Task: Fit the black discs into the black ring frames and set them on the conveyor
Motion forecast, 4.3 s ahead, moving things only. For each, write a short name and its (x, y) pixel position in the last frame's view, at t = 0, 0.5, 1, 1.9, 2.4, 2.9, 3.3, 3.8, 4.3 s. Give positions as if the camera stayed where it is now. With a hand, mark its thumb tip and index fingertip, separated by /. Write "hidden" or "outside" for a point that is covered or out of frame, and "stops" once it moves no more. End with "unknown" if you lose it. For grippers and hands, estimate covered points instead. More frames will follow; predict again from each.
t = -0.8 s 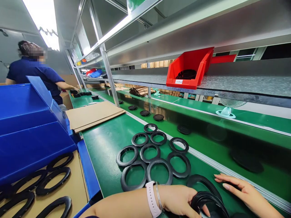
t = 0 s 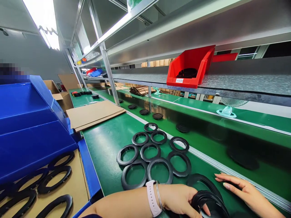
black ring frame: (210, 210) (210, 212) (214, 213) (212, 203) stops
left hand: outside outside/(207, 211) (207, 210)/(207, 200) (205, 195)/(206, 189) (205, 196)/(206, 189) (206, 197)/(207, 190) (206, 197)/(208, 192) (206, 197)/(208, 192) (204, 196)/(205, 191)
right hand: (223, 185)/(215, 177) (222, 180)/(213, 174) (223, 181)/(216, 172) (228, 190)/(220, 177) (229, 188)/(221, 177) stops

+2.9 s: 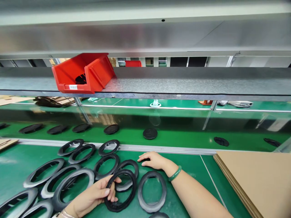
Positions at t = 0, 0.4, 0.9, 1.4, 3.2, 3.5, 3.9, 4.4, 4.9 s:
black ring frame: (120, 190) (120, 191) (120, 190) (120, 191) hidden (131, 194) (132, 192) (129, 183) (129, 181)
black disc: (221, 141) (221, 141) (221, 141) (221, 141) hidden (194, 138) (188, 138) (124, 165) (127, 174)

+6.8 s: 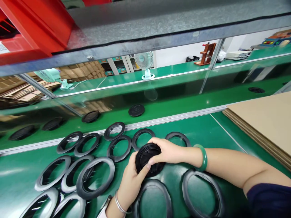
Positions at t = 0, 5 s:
black ring frame: (150, 160) (167, 106)
black disc: (150, 159) (167, 105)
black ring frame: (143, 140) (154, 157)
left hand: (148, 162)/(143, 153) (153, 165)/(148, 153)
right hand: (149, 162)/(148, 149) (167, 123)/(163, 117)

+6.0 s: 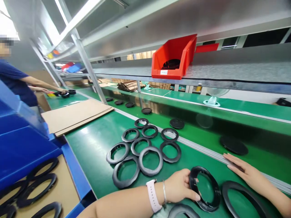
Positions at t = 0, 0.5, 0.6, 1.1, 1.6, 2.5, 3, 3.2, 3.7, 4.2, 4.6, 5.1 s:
black ring frame: (205, 188) (206, 189) (206, 190) (207, 191) (207, 192) (208, 193) stops
left hand: (202, 208)/(195, 181) (200, 216)/(196, 184) (200, 217)/(197, 185) (202, 216)/(197, 187) outside/(198, 188) stops

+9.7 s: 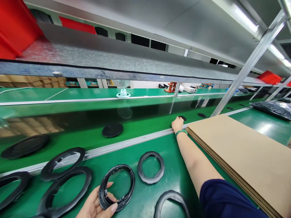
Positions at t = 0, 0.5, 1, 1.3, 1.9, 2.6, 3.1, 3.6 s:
black disc: (181, 119) (180, 119) (172, 120) (163, 124) (117, 180) (118, 184) (118, 186) (117, 183)
right hand: (176, 121)/(177, 118) (178, 119)/(180, 119) (171, 120)/(173, 120) (161, 121)/(161, 122) (120, 184)/(120, 181) (119, 186)/(121, 183) (120, 186)/(114, 181) (122, 170)/(118, 160)

